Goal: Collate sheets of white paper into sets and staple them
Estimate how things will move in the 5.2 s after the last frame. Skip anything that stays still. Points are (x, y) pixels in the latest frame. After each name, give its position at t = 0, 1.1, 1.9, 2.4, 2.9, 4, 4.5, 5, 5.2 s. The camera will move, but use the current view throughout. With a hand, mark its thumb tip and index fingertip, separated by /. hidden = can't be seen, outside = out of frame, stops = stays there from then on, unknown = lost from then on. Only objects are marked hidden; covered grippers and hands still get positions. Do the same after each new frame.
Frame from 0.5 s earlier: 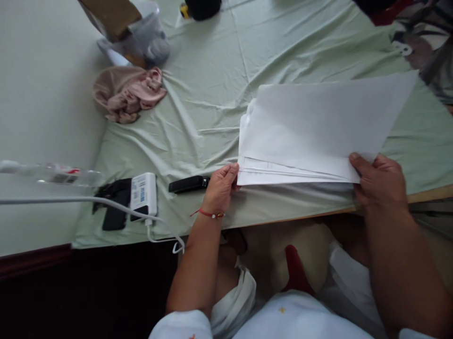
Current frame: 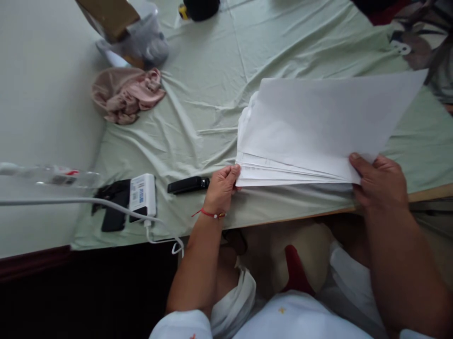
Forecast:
stack of white paper sheets: (315, 130) (301, 134) (301, 158) (297, 187) (287, 155) (286, 156) (284, 144) (269, 158) (263, 159)
left hand: (246, 162)/(238, 178) (239, 172)/(233, 157) (241, 186)/(233, 178) (244, 192)/(248, 182) (241, 175)/(240, 171) unknown
right hand: (342, 155)/(356, 159) (337, 168)/(348, 159) (321, 174)/(330, 165) (320, 177)/(317, 177) (318, 169)/(320, 173) (312, 179)/(317, 168) (327, 152)/(330, 163) (308, 174)/(310, 173) (306, 172)/(307, 170)

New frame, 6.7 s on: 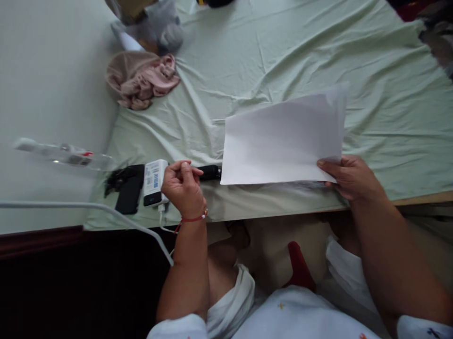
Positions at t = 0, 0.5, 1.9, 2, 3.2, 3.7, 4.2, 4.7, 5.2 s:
stack of white paper sheets: (283, 141) (274, 142) (300, 130) (304, 129) (323, 139) (327, 135) (323, 135) (313, 144) (329, 164)
left hand: (186, 162)/(189, 163) (203, 162)/(207, 157) (201, 151)/(214, 151) (207, 149)/(220, 152) (266, 160)/(253, 172) (270, 163)/(254, 172) (260, 153)/(253, 169) (263, 155)/(257, 159) (256, 175)/(251, 169)
right hand: (311, 163)/(320, 167) (302, 163)/(307, 167) (329, 163)/(349, 166) (334, 165)/(352, 165) unknown

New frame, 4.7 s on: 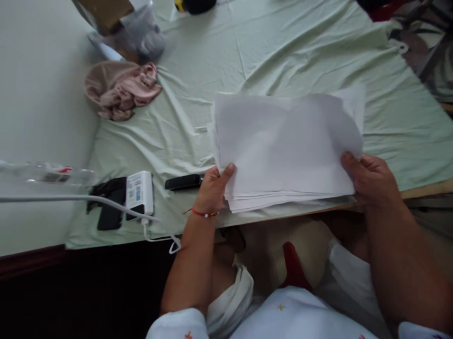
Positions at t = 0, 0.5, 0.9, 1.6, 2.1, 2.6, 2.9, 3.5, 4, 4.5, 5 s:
stack of white paper sheets: (289, 149) (305, 168) (296, 153) (292, 174) (299, 151) (289, 135) (281, 136) (285, 132) (280, 134) (267, 135) (253, 152)
left hand: (239, 164)/(238, 166) (235, 184)/(231, 177) (241, 181)/(230, 172) (240, 178)/(238, 172) (246, 178)/(238, 176) (251, 180)/(241, 185) (247, 182)/(232, 185) (234, 174)/(234, 192) (231, 180)/(226, 185) (160, 175)/(166, 174) (176, 171)/(183, 164)
right hand: (336, 154)/(336, 159) (330, 172)/(347, 157) (323, 165)/(340, 157) unknown

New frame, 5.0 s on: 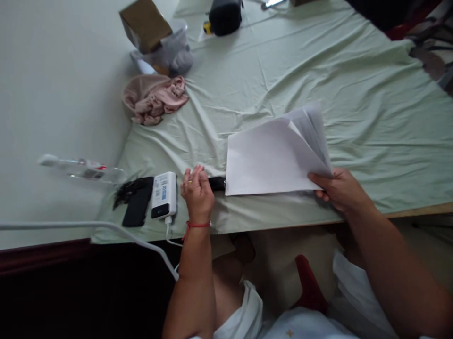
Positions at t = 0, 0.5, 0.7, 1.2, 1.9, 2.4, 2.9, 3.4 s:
stack of white paper sheets: (277, 158) (275, 156) (274, 155) (273, 153) (287, 148) (307, 152) (304, 163) (288, 162)
left hand: (201, 174)/(206, 167) (209, 173)/(208, 166) (210, 173)/(208, 166) (214, 177)/(211, 167) (207, 173)/(198, 164) (230, 157)/(231, 159) (273, 168)/(268, 174) (266, 168)/(257, 175)
right hand: (302, 177)/(315, 183) (299, 174)/(313, 184) (295, 174)/(309, 183) (295, 173)/(307, 183) (314, 170)/(319, 173) (342, 176)/(353, 176) (354, 170)/(353, 168) (384, 167)/(382, 165)

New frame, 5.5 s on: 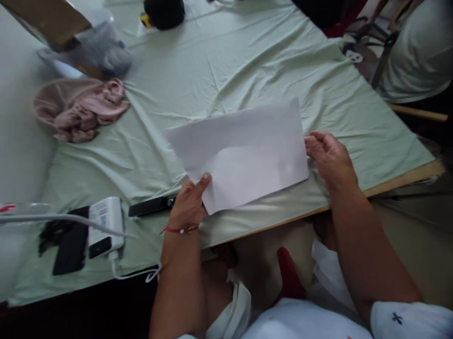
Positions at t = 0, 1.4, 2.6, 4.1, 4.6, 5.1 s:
stack of white paper sheets: (244, 156) (268, 137) (252, 130) (263, 164) (246, 149) (250, 161)
left hand: (215, 172)/(211, 171) (213, 162)/(210, 177) unknown
right hand: (305, 136)/(306, 135) (303, 138)/(305, 140) (304, 148)/(307, 139) (293, 155)/(297, 149) unknown

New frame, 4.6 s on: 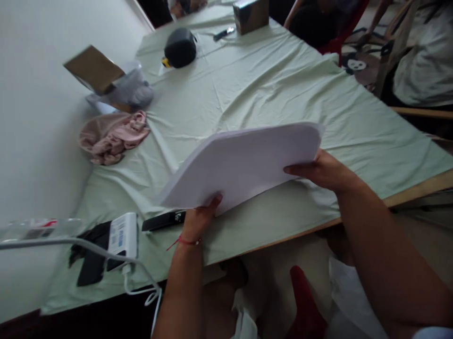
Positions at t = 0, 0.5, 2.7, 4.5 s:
stack of white paper sheets: (248, 164) (251, 175) (245, 167) (247, 166)
left hand: (217, 199)/(209, 193) (217, 202)/(209, 200) (135, 193)/(177, 169) (213, 199)/(205, 193)

